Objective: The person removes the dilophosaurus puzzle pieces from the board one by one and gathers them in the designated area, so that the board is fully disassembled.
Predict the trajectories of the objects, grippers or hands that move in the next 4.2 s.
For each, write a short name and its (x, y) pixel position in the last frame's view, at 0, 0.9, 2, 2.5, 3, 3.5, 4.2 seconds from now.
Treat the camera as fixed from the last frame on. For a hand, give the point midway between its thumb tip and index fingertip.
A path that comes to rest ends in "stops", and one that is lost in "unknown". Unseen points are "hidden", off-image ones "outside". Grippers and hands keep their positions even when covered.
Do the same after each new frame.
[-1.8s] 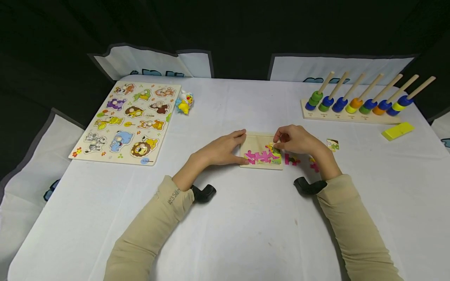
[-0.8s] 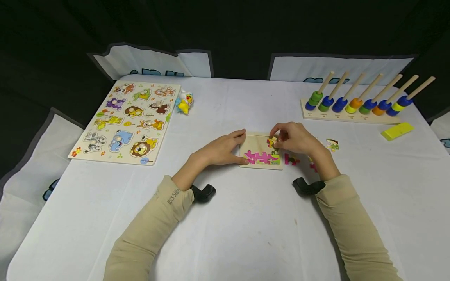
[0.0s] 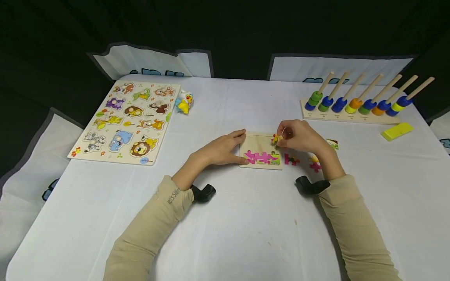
yellow and green puzzle piece: (276, 140) (290, 133) (313, 133) (322, 152) (332, 157) (337, 162) (337, 164)
right hand: (272, 142) (281, 135) (303, 135) (317, 149) (323, 152) (328, 160) (325, 162)

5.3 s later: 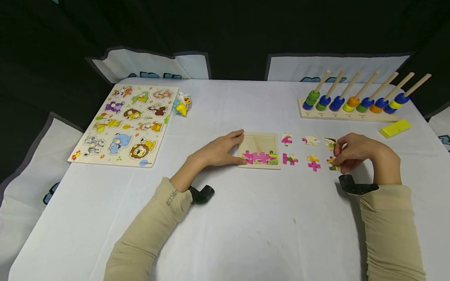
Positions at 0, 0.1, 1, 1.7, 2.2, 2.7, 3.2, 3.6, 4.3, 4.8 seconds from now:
right hand: (327, 161) (328, 160) (287, 131) (246, 146) (245, 156) (245, 155) (243, 156) (243, 155) stops

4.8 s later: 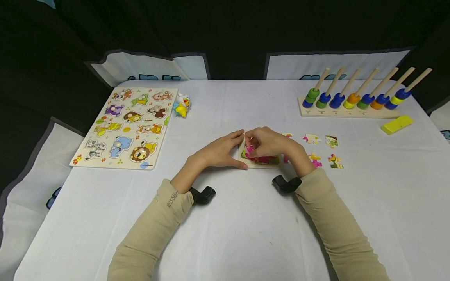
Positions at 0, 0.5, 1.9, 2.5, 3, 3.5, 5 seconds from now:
pink and green corner puzzle piece: (248, 151) (249, 150) (274, 147) (296, 152) (300, 168) (298, 178) (296, 179)
right hand: (245, 153) (243, 150) (269, 145) (292, 150) (296, 166) (291, 178) (290, 175)

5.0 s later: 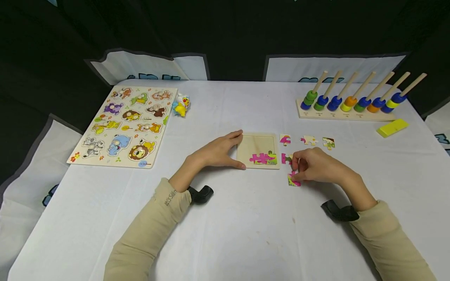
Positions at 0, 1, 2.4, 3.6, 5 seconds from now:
right hand: (287, 176) (263, 149) (258, 156) (256, 154) (255, 152)

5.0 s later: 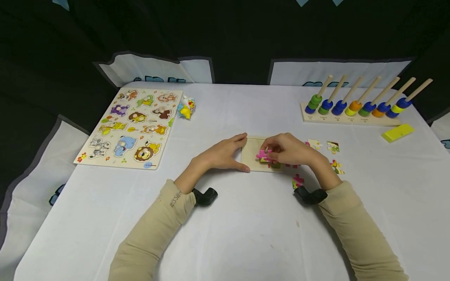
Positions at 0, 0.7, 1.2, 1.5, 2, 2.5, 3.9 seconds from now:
mostly pink edge puzzle piece: (264, 156) (276, 162) (298, 165) (308, 169) (322, 181) (323, 185) (322, 185)
right hand: (259, 155) (272, 160) (293, 166) (304, 169) (317, 181) stops

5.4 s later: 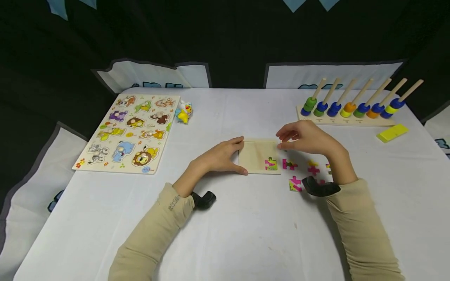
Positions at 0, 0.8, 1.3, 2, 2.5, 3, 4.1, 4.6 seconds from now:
right hand: (272, 143) (264, 154) (263, 162) (264, 164) (264, 163) (264, 163) (263, 168) (264, 167)

